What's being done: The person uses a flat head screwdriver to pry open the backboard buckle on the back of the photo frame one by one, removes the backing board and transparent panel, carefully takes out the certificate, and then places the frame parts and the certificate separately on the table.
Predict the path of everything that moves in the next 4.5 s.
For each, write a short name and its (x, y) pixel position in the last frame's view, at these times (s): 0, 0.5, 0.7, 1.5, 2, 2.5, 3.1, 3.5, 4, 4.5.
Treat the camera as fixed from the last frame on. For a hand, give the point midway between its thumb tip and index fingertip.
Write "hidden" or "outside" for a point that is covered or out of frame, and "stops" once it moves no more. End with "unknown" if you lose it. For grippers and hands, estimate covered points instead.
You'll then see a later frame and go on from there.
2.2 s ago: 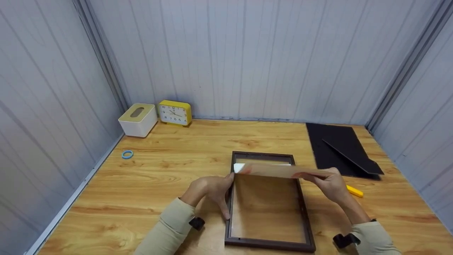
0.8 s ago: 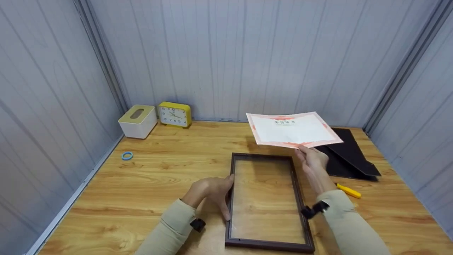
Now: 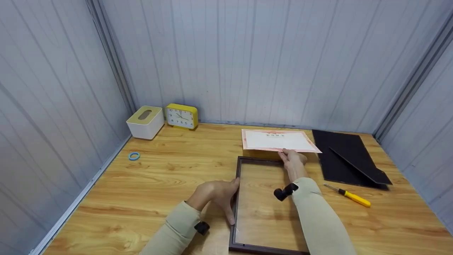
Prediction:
left hand: (237, 197) (236, 198) (236, 197) (236, 198) (239, 194) (236, 183) (233, 186) (233, 186) (233, 178) (232, 175)
right hand: (283, 148) (288, 144) (289, 143) (288, 171) (291, 192) (290, 191) (293, 182) (291, 189) stops

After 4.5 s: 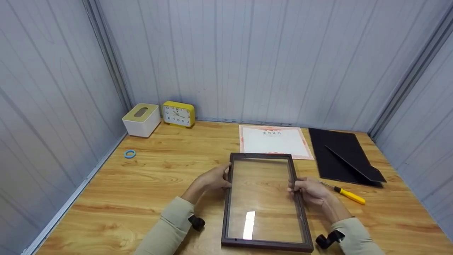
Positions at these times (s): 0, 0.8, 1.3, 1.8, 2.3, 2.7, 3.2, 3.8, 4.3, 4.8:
transparent panel: (263, 198) (262, 198) (261, 198) (262, 198) (261, 198) (252, 184) (223, 156) (213, 140) (206, 152) (207, 158)
left hand: (230, 173) (232, 179) (235, 175) (234, 175) (234, 174) (223, 155) (197, 138) (192, 136) (182, 147) (182, 152)
right hand: (288, 185) (289, 185) (288, 185) (289, 185) (289, 184) (290, 180) (291, 180) (290, 181) (297, 188) (298, 188)

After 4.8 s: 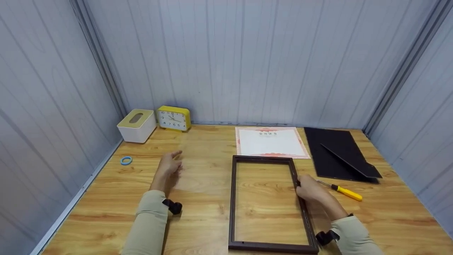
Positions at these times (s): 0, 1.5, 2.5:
left hand: (178, 156) (194, 161) unknown

